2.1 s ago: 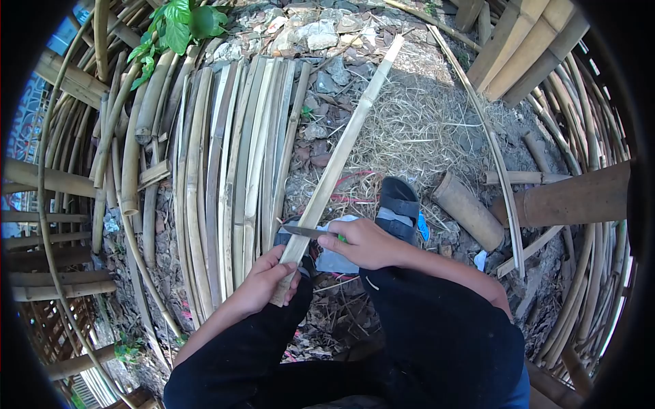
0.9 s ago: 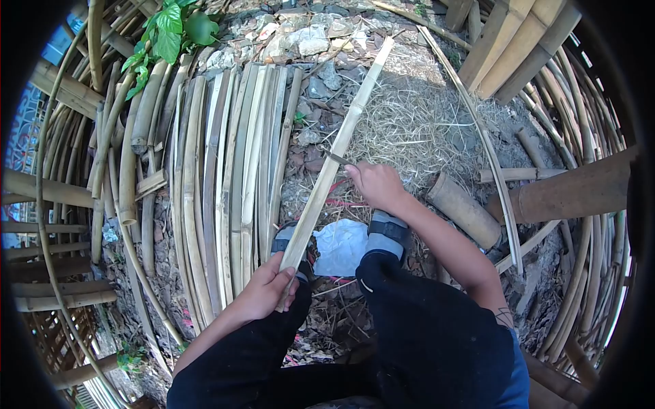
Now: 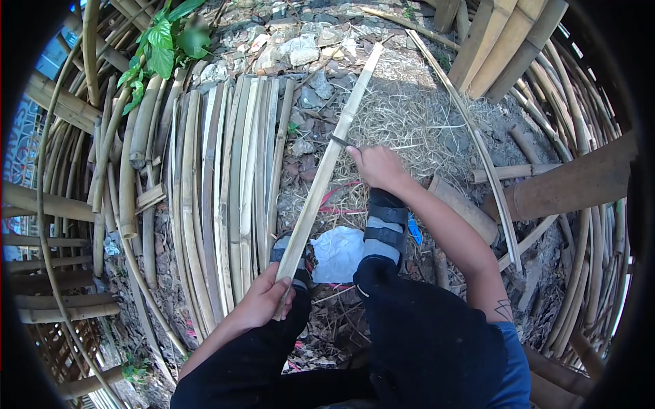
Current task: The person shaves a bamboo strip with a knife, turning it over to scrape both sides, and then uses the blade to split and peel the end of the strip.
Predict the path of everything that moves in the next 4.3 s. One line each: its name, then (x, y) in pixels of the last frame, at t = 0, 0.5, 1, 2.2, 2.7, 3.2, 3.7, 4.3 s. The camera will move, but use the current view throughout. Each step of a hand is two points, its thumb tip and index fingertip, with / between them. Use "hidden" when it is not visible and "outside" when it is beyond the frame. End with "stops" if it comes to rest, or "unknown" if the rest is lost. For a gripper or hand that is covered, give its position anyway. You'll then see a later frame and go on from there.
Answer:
green-handled knife: (350, 146) (307, 250) (314, 222) (373, 130) (322, 242) (331, 234) (330, 237) (333, 228)
left hand: (289, 279)/(294, 277) (283, 267)/(290, 268) (282, 266)/(285, 256) (281, 269)/(287, 261) (277, 265)/(299, 273) stops
right hand: (351, 148)/(366, 158) (308, 258)/(330, 247) (314, 229)/(330, 222) (373, 114)/(367, 138) (322, 247)/(342, 241) (329, 241)/(350, 240) (330, 242)/(349, 246) (333, 232)/(353, 236)

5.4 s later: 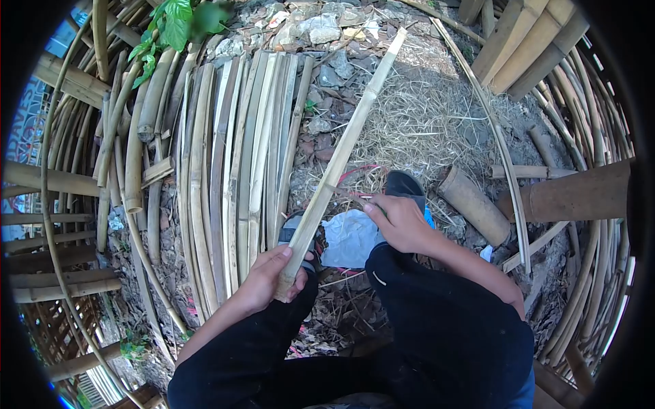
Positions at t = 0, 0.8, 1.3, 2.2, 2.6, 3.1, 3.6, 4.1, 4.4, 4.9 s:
long flat bamboo strip: (342, 153) (344, 159) (352, 151) (357, 147) (360, 145) (361, 144) (358, 150) stops
green-handled knife: (363, 201) (325, 237) (324, 237) (469, 176) (518, 184) (507, 192) (496, 202) (534, 190) (499, 196) (543, 208)
left hand: (288, 247)/(310, 258) (291, 233)/(304, 249) (299, 230)/(312, 240) (312, 236)/(309, 242) (313, 233)/(312, 240) (305, 232)/(308, 241) (307, 232)/(308, 242) (303, 233)/(304, 243) (304, 223)/(307, 233) (304, 235)/(306, 243)
right hand: (368, 208)/(378, 209) (338, 253)/(357, 234) (329, 254)/(347, 237) (476, 173)/(474, 177) (524, 176)/(522, 187) (522, 183)/(516, 197) (502, 192)/(502, 201) (547, 183)/(541, 189) (510, 196)/(505, 200) (552, 209)/(544, 213)

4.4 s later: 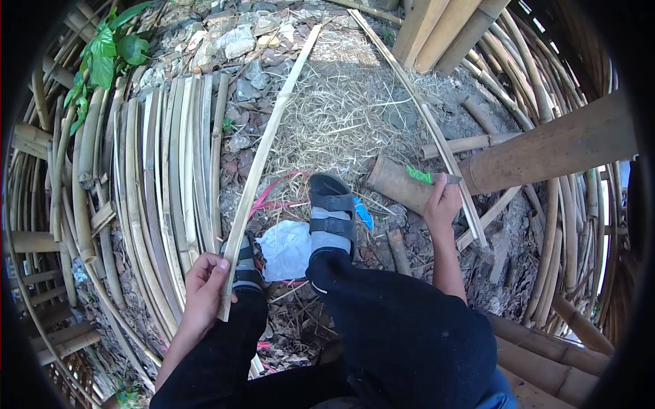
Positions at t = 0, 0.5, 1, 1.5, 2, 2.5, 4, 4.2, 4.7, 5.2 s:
long flat bamboo strip: (260, 161) (261, 165) (254, 171) (237, 194) (241, 194) (242, 194) (245, 187) stops
green-handled knife: (431, 178) (478, 183) (431, 170) (309, 216) (257, 284) (256, 285) (250, 283) (251, 274) (248, 267) (256, 235)
left hand: (220, 249)/(226, 258) (224, 261)/(229, 268) (234, 277)/(232, 259) (206, 259)/(235, 257) (231, 290)/(240, 267) (237, 295)/(240, 273) (231, 290)/(233, 273) (227, 288)/(229, 274) (227, 292)/(236, 270) (219, 293)/(225, 279)
right hand: (442, 175)/(439, 180) (489, 182)/(480, 188) (447, 156)/(432, 156) (315, 181)/(300, 215) (255, 291)/(269, 297) (248, 284)/(276, 301) (246, 281)/(269, 298) (247, 271)/(268, 287) (245, 269)/(267, 284) (256, 231)/(274, 252)

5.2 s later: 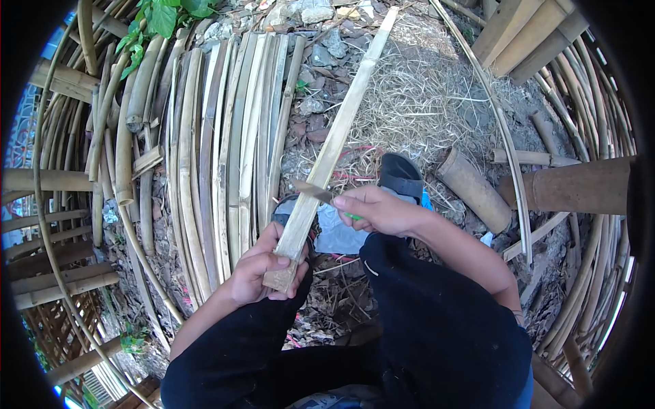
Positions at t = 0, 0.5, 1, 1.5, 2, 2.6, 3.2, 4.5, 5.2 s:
green-handled knife: (335, 201) (312, 247) (325, 203) (311, 247) (352, 162) (322, 248) (324, 216) (318, 239) (320, 236)
left hand: (286, 258)/(292, 242) (291, 239)/(300, 240) (290, 238)/(305, 238) (289, 232)/(298, 240) (287, 238)/(305, 236) (309, 253)/(304, 239) (303, 259)/(300, 238) (305, 253)/(300, 235) (311, 253)/(302, 234)
right hand: (337, 197)/(349, 223) (311, 244)/(334, 265) (327, 195)/(342, 222) (311, 242)/(331, 265) (352, 158)/(361, 185) (318, 247)/(335, 270) (315, 230)/(333, 253) (314, 234)/(330, 260) (315, 226)/(340, 254)

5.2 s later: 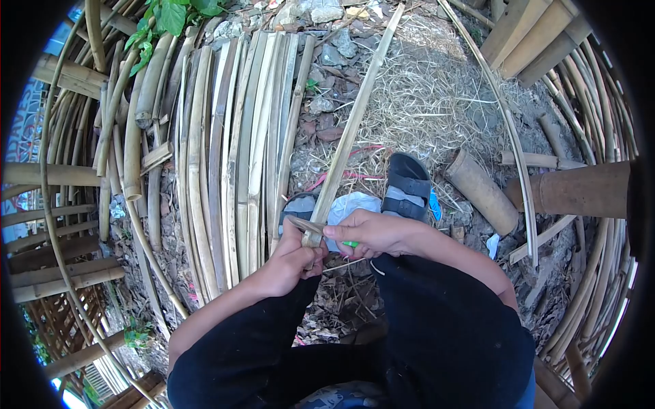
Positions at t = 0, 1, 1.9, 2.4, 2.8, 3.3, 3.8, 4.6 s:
long flat bamboo strip: (348, 135) (345, 136) (341, 136) (346, 136) (343, 135) (341, 135) (338, 134) (335, 135)
green-handled knife: (330, 233) (330, 226) (344, 185) (334, 212) (350, 161) (331, 197) (339, 171) (342, 158)
left hand: (320, 250)/(311, 231) (315, 249)/(310, 235) (310, 233)/(305, 233) (316, 235)/(307, 240) (310, 239)/(304, 241) (308, 241)/(302, 242) (303, 238)/(296, 245) (299, 234)/(297, 244)
right hand: (325, 223)/(349, 251) (325, 224)/(344, 250) (341, 186)/(358, 211) (330, 208)/(352, 233) (346, 155)/(358, 180) (325, 190)/(352, 216) (335, 163)/(357, 188) (336, 153)/(360, 170)

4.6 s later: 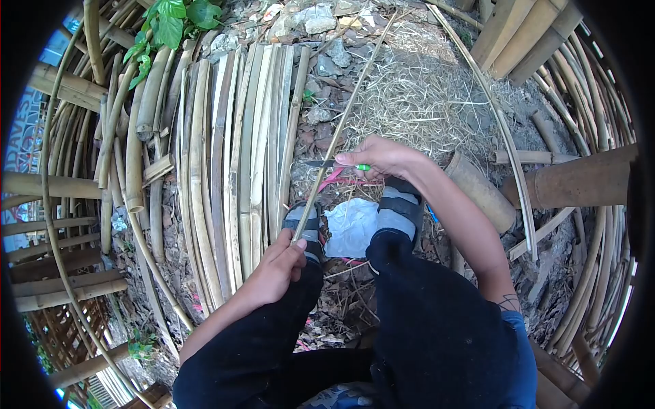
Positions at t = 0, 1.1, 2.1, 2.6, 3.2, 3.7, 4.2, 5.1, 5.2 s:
green-handled knife: (341, 165) (333, 201) (395, 126) (339, 177) (374, 119) (362, 138) (368, 103) (362, 111) (351, 117)
left hand: (303, 239)/(301, 249) (298, 218)/(324, 234) (311, 237)/(311, 251) (308, 234)/(310, 251) (309, 237)/(310, 251) (304, 239)/(307, 258) (300, 238)/(305, 258) (290, 239)/(300, 259) (291, 239)/(301, 259)
right hand: (335, 160)/(359, 176) (329, 208)/(351, 201) (392, 124)/(407, 137) (341, 181)/(358, 185) (373, 121)/(389, 133) (360, 141)/(375, 146) (366, 102)/(380, 116) (363, 106)/(374, 122) (355, 119)/(370, 127)

